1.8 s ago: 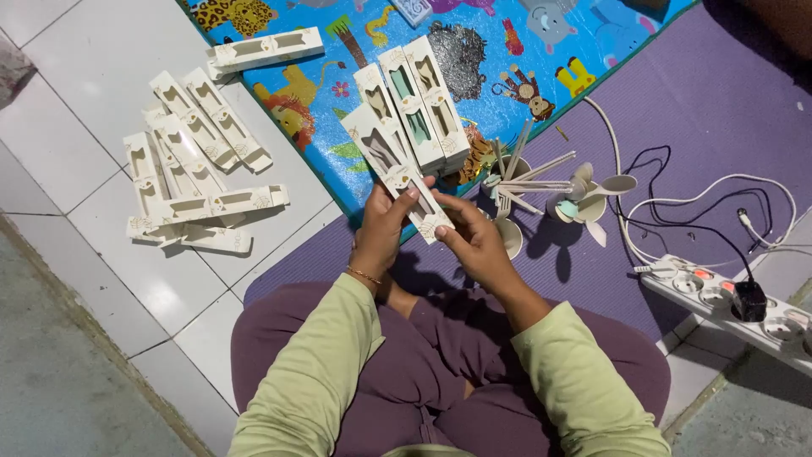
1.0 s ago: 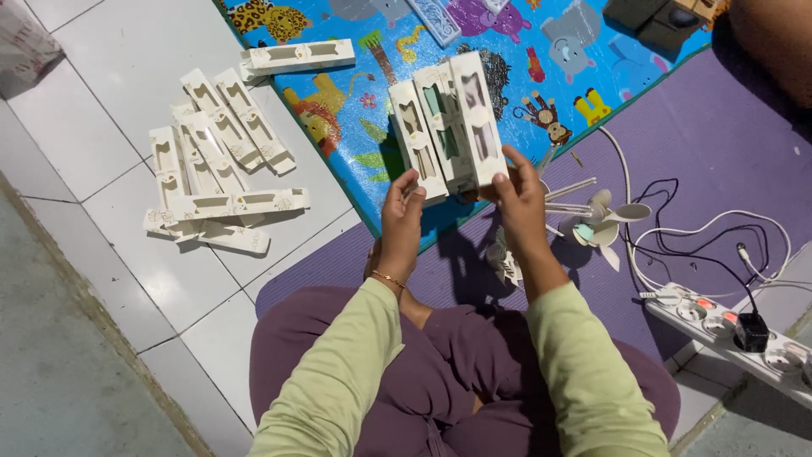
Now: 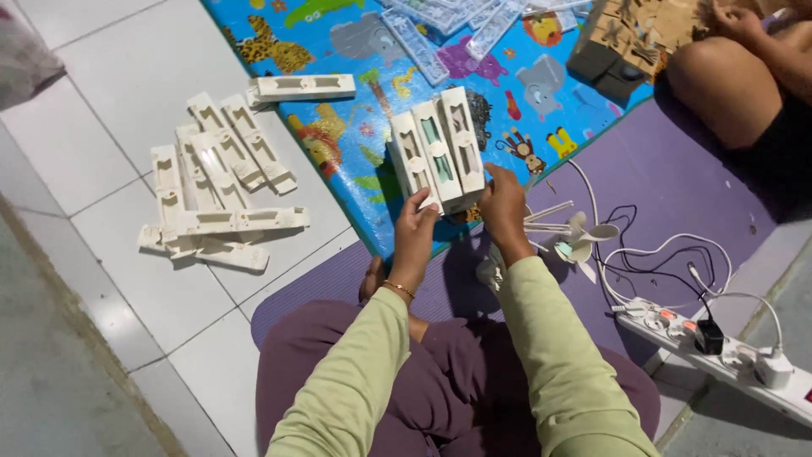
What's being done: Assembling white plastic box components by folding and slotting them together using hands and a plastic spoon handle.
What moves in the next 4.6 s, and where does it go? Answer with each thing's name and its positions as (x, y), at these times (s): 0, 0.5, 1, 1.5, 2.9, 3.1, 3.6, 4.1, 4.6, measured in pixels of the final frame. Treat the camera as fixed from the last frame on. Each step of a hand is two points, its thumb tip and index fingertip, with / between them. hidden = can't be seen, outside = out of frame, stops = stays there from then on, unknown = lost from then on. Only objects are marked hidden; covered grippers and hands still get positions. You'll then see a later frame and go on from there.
white windowed cutlery box: (242, 220) (242, 220) (242, 220) (242, 220) (388, 192) (490, 244) (514, 259) (503, 271) (430, 261)
left hand: (436, 206)/(428, 187) (438, 207)/(432, 185) (392, 236)/(386, 215) (394, 243)/(394, 224) (384, 234)/(393, 194) (453, 279)/(477, 251) (436, 268)/(427, 235) (428, 262)/(452, 252) (371, 253)/(388, 243)
right hand: (490, 187)/(484, 166) (633, 118)/(650, 75) (636, 238)/(640, 217) (562, 252)/(557, 245) (538, 252)/(535, 240) (480, 287)/(481, 254) (490, 291)/(481, 283) (461, 318)/(454, 318) (542, 243)/(541, 229)

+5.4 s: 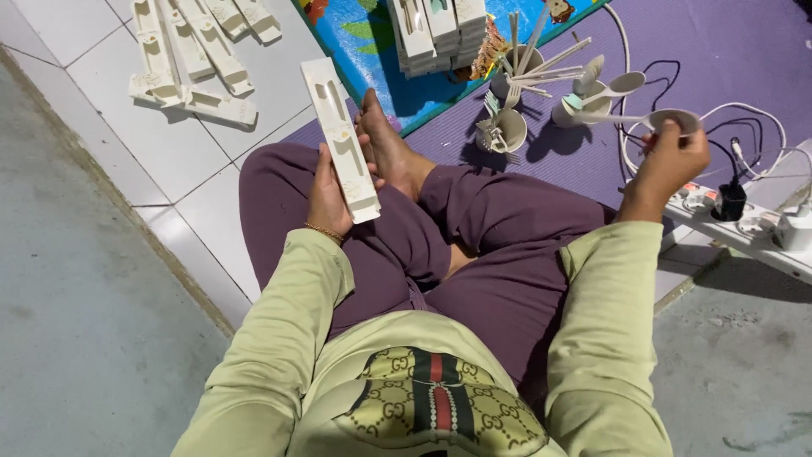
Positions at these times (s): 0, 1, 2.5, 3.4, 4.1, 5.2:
white windowed cutlery box: (341, 140) (382, 150) (385, 100) (370, 140) (379, 137) (446, 147)
pale plastic spoon: (641, 121) (537, 147) (461, 215) (429, 206) (428, 198) (429, 156)
left hand: (320, 146)/(354, 129) (365, 159)/(376, 136) (410, 154)/(376, 115) (356, 151)/(367, 123) (355, 148)/(385, 124) (418, 175)/(425, 141)
right hand: (669, 125)/(669, 111) (543, 170)/(533, 169) (474, 234)/(454, 230) (463, 228)/(453, 219) (469, 251)/(453, 215) (451, 231)/(462, 221)

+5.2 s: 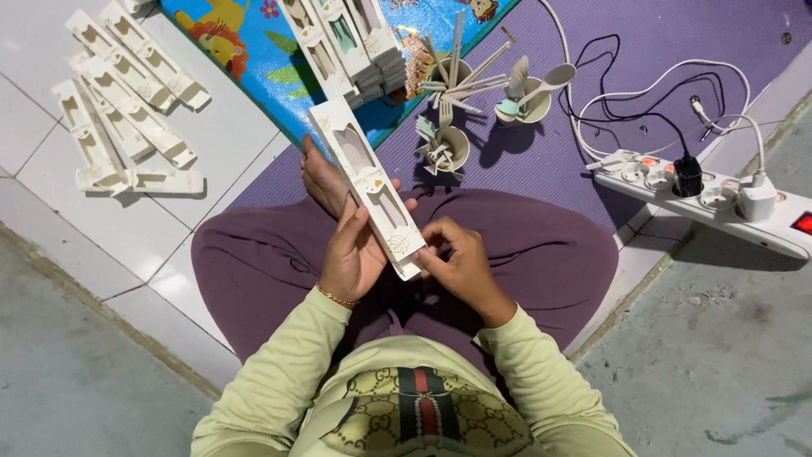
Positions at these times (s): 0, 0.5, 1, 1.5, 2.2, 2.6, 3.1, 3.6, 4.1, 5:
white windowed cutlery box: (369, 184) (352, 180) (355, 174) (376, 194) (386, 207) (380, 206) (381, 204) (325, 168) (301, 157) (324, 168)
pale plastic spoon: (373, 188) (352, 180) (355, 174) (376, 194) (386, 204) (380, 203) (381, 201) (325, 168) (301, 157) (320, 164)
pale plastic fork: hidden hidden (466, 161) (471, 205) (459, 203) (469, 203) (460, 195) (466, 218) (434, 232) (400, 218)
left hand: (364, 209)/(368, 173) (343, 199)/(348, 168) (348, 202)/(350, 163) (360, 219)/(371, 176) (364, 223)/(382, 192) (360, 219)/(379, 194) (359, 214)/(394, 195) (318, 193)/(334, 158) (310, 192)/(291, 150) (336, 205)/(317, 165)
right hand: (411, 254)/(418, 242) (466, 192)/(468, 174) (484, 177)/(490, 168) (520, 176)/(516, 174) (505, 172)/(499, 176) (523, 173)/(517, 174) (462, 201)/(454, 191) (466, 227)/(447, 216) (453, 243)/(439, 225) (429, 238)/(420, 221)

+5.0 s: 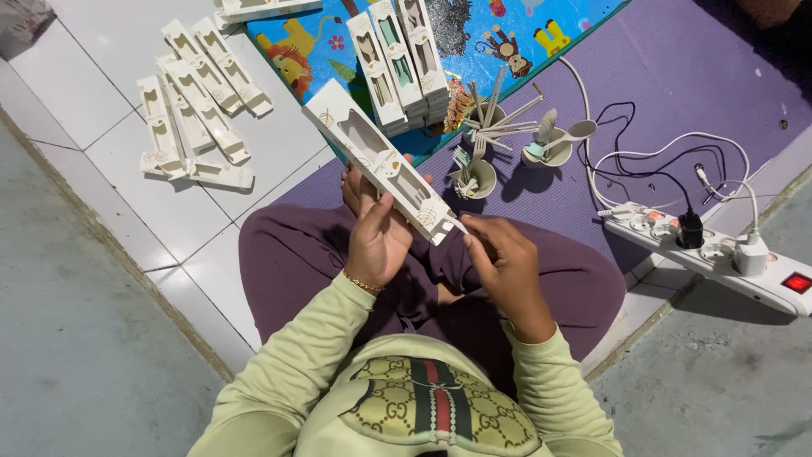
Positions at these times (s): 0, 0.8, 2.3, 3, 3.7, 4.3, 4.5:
white windowed cutlery box: (382, 161) (383, 161) (395, 168) (394, 175) (415, 185) stops
pale plastic spoon: (379, 157) (381, 156) (394, 163) (391, 169) (416, 185) stops
pale plastic fork: (443, 215) (442, 224) (442, 230) (441, 229) (423, 198) (419, 192) (418, 192)
left hand: (388, 195)/(375, 159) (389, 198)/(373, 159) (394, 198)/(386, 159) (384, 197)/(383, 159) (414, 220)/(402, 174) stops
right hand: (467, 236)/(461, 220) (471, 251)/(468, 241) (468, 250)/(460, 240) (488, 281)/(472, 257) (455, 258)/(466, 234) (444, 251)/(452, 231) (445, 252)/(448, 235)

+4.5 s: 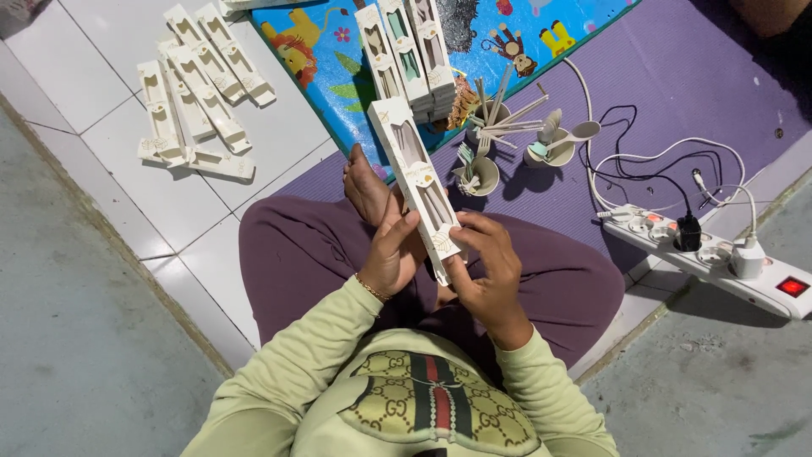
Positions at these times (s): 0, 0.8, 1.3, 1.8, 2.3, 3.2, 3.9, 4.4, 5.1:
white windowed cutlery box: (417, 182) (398, 194) (390, 203) (392, 200) (394, 202) (390, 204) (361, 209) (382, 217) (396, 218)
pale plastic spoon: (417, 182) (398, 194) (389, 204) (391, 200) (393, 202) (389, 204) (361, 209) (382, 217) (396, 218)
pale plastic fork: (421, 188) (399, 195) (391, 205) (393, 203) (394, 205) (391, 207) (363, 211) (383, 220) (398, 220)
left hand: (416, 214)/(405, 169) (360, 174)/(382, 149) (358, 183)/(396, 170) (365, 182)/(373, 169) (368, 185)/(369, 170) (365, 181)/(375, 175) (333, 189)/(345, 188) (357, 195)/(364, 189) (373, 198)/(379, 182)
right hand: (448, 249)/(452, 231) (437, 251)/(434, 236) (424, 251)/(420, 244) (426, 244)/(427, 245) (425, 247)/(427, 246) (417, 265)/(419, 240) (501, 161)/(505, 147) (514, 156)/(512, 145) (521, 149)/(520, 142)

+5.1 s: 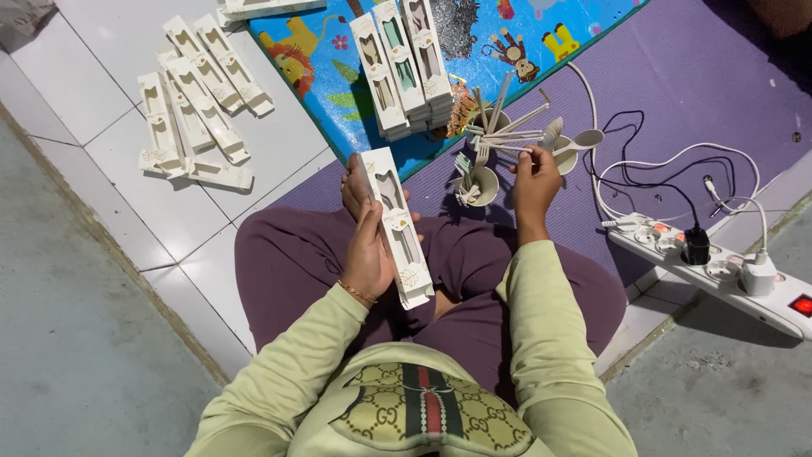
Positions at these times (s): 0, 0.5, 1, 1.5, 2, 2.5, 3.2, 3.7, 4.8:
white windowed cutlery box: (397, 223) (403, 225) (400, 230) (393, 230) (397, 236) (397, 234) (395, 231) (333, 188) (349, 196)
pale plastic spoon: (397, 223) (403, 225) (400, 230) (393, 230) (397, 236) (397, 234) (395, 231) (333, 188) (349, 196)
pale plastic fork: (398, 226) (406, 227) (402, 231) (394, 231) (399, 238) (398, 236) (397, 234) (336, 190) (350, 197)
pale plastic chopstick: (506, 147) (496, 149) (497, 148) (512, 146) (549, 150) (521, 160) (481, 186) (431, 257) (423, 244)
left hand: (374, 204)/(381, 188) (387, 202)/(393, 187) (373, 197)/(392, 193) (357, 191)/(397, 190) (362, 197)/(407, 195) (363, 195)/(408, 194) (360, 198)/(409, 194) (284, 169)/(321, 147) (296, 178)/(342, 156)
right hand: (524, 155)/(523, 147) (510, 161)/(510, 151) (507, 159)/(506, 149) (529, 151)/(526, 143) (606, 164)/(598, 155) (577, 159)/(568, 152) (455, 205)/(451, 195) (446, 278)/(431, 280) (463, 274)/(433, 242)

